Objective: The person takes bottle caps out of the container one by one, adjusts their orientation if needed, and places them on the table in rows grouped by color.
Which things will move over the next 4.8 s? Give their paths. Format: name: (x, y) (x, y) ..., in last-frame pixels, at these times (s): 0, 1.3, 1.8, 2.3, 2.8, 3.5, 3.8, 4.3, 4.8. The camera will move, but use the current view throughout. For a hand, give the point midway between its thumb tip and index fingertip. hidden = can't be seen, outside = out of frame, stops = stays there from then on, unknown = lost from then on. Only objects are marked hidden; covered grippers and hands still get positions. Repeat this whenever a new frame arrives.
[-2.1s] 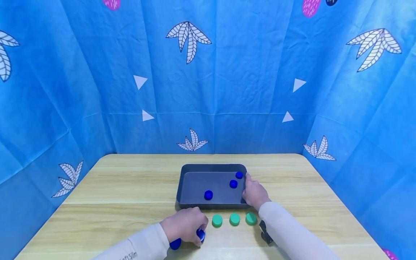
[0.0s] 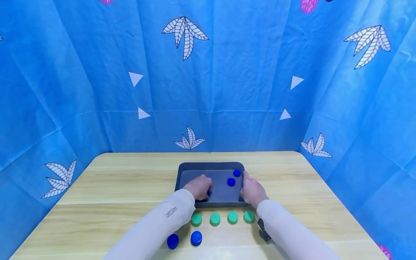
blue bottle cap: (209, 193) (208, 195) (211, 201) (213, 209) (216, 219) (218, 233) (219, 235) (219, 239) (219, 240)
left hand: (206, 197) (207, 200) (213, 206) (214, 215) (215, 225) (217, 240) (217, 242) (218, 246) (217, 247)

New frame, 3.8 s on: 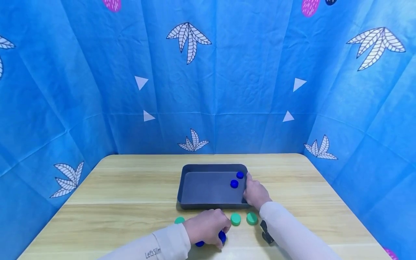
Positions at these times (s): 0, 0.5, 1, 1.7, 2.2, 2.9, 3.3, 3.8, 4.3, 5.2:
left hand: (220, 243) (220, 247) (220, 248) (219, 249) (214, 217) (183, 201) stops
right hand: (246, 182) (246, 183) (246, 183) (246, 183) (246, 183) (244, 181) (235, 180) (229, 187) (232, 188) (232, 190)

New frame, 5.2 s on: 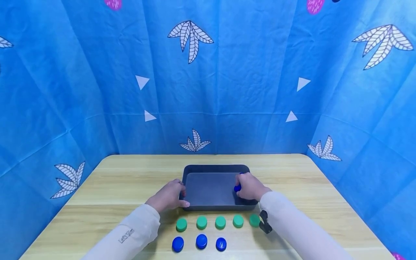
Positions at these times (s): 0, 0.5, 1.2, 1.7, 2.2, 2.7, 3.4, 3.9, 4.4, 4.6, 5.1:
blue bottle cap: (237, 188) (238, 189) (237, 192) (238, 194) (240, 198) (241, 208) (240, 219) (240, 228) (240, 233) (239, 234) (240, 237)
right hand: (235, 191) (234, 191) (233, 195) (234, 197) (237, 202) (237, 213) (237, 225) (236, 235) (236, 241) stops

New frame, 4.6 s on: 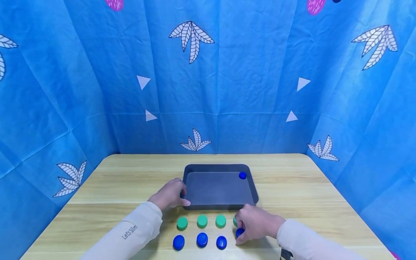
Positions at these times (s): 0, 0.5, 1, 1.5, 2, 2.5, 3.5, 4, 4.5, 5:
blue bottle cap: (242, 175) (242, 175) (242, 175) (242, 175) (242, 175) (242, 175) (242, 183) stops
right hand: (237, 241) (237, 242) (238, 242) (237, 238) (237, 203) (241, 181) (239, 188) stops

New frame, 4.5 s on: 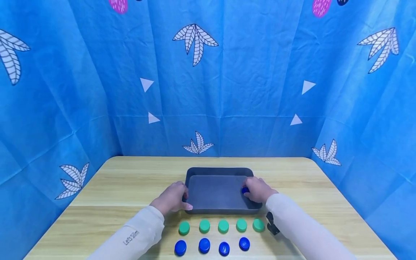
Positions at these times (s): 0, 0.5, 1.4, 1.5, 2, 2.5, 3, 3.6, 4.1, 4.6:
blue bottle cap: (245, 191) (246, 190) (248, 191) (248, 191) (250, 194) (251, 196) (253, 201) (257, 211) (259, 219) (261, 231)
right hand: (241, 192) (241, 192) (243, 193) (243, 193) (245, 196) (246, 198) (248, 202) (252, 215) (254, 224) (256, 236)

